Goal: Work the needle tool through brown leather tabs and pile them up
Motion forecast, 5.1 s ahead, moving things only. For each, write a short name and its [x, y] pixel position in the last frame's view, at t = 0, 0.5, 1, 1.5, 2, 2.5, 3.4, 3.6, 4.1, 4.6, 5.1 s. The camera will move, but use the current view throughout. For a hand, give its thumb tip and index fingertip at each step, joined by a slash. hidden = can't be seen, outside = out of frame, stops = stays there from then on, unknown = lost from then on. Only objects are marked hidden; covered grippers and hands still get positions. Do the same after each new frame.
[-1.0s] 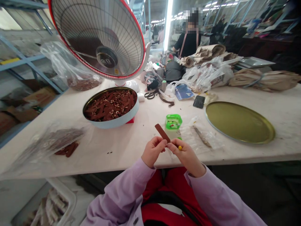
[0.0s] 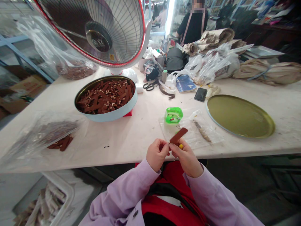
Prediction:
yellow-handled needle tool: [181, 147] [181, 148] [185, 150] [184, 155] [184, 155] [184, 156] [185, 145] [199, 139] [195, 132] [206, 137] [202, 146]
brown leather tab with metal ring: [179, 135] [178, 136] [180, 138] [182, 143] [183, 146] [184, 148] [179, 138] [177, 133] [175, 127] [181, 131] [183, 139]
left hand: [170, 144]/[168, 147] [171, 148]/[167, 149] [174, 153]/[168, 149] [175, 156]/[167, 154] [174, 152]/[167, 153] [174, 154]/[169, 154] [174, 147]/[171, 148] [172, 139]/[169, 142] [169, 134]/[167, 137] [176, 139]/[172, 142] [176, 146]/[172, 148]
right hand: [171, 143]/[172, 144] [170, 144]/[170, 146] [173, 146]/[174, 150] [171, 150]/[171, 153] [172, 150]/[170, 152] [173, 150]/[171, 154] [175, 142]/[176, 147] [202, 129]/[193, 133] [198, 125]/[191, 130] [214, 128]/[203, 132] [213, 136]/[198, 141]

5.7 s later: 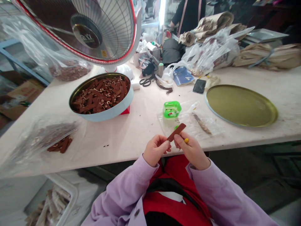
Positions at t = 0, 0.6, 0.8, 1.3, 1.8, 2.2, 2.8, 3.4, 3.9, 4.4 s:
yellow-handled needle tool: [186, 141] [179, 132] [177, 137] [182, 143] [181, 152] [185, 142] [182, 143] [185, 143] [187, 151] [186, 147]
brown leather tab with metal ring: [176, 132] [153, 128] [148, 131] stops
brown leather tab with metal ring: hidden hidden hidden hidden hidden [174, 133] [178, 132] [179, 132] [184, 141] [179, 137]
left hand: [171, 143]/[168, 143] [149, 134]/[148, 136] [140, 132]/[140, 133] [104, 96]/[104, 96] [107, 92]/[104, 91] [160, 150]/[164, 148] [169, 143]/[165, 146] [172, 150]/[168, 147] [172, 149]/[165, 151] [173, 152]/[167, 152]
right hand: [175, 137]/[177, 146] [169, 130]/[167, 130] [167, 133]/[165, 135] [169, 140]/[166, 140] [168, 149]/[165, 148] [173, 136]/[168, 140] [169, 139]/[170, 143] [171, 142]/[174, 146] [173, 146]/[172, 150] [172, 146]/[173, 149]

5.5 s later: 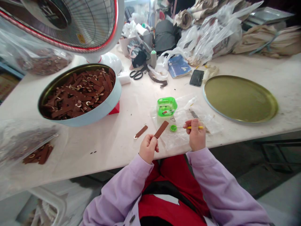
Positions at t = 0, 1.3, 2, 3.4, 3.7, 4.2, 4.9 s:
yellow-handled needle tool: [191, 127] [193, 162] [169, 147] [176, 168] [178, 160] [177, 165] [176, 159]
brown leather tab with metal ring: [161, 129] [170, 140] [140, 128] [135, 130] stops
brown leather tab with metal ring: hidden hidden hidden [174, 151] [171, 143] [170, 147] [169, 142]
left hand: [158, 137]/[156, 140] [160, 157]/[156, 159] [134, 137]/[134, 140] [159, 167]/[153, 169] [161, 172]/[161, 165] [163, 171]/[156, 168] [159, 157]/[159, 158]
right hand: [195, 119]/[186, 124] [194, 148]/[187, 157] [160, 141]/[158, 139] [157, 164]/[160, 168] [162, 158]/[165, 161] [161, 161]/[160, 161] [163, 153]/[164, 159]

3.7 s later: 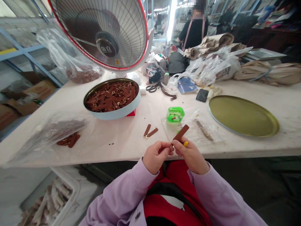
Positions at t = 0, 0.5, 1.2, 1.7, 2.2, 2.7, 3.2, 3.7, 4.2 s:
yellow-handled needle tool: [185, 144] [184, 148] [184, 145] [195, 129] [203, 132] [202, 140] [189, 148] [177, 145] [182, 141]
brown leather tab with metal ring: [181, 134] [179, 137] [179, 136] [170, 129] [176, 131] [180, 138] [179, 138] [169, 135] [151, 129]
left hand: [173, 149]/[172, 147] [174, 150]/[168, 150] [170, 144]/[170, 146] [166, 133]/[165, 137] [172, 136]/[170, 139] [172, 144]/[170, 147] [173, 150]/[170, 151] [163, 143]/[161, 145] [135, 128]/[136, 128]
right hand: [173, 141]/[175, 146] [172, 144]/[171, 146] [174, 140]/[174, 146] [199, 122]/[192, 127] [211, 123]/[201, 128] [216, 129]/[202, 136] [177, 144]/[179, 153] [166, 144]/[166, 143] [172, 136]/[169, 138]

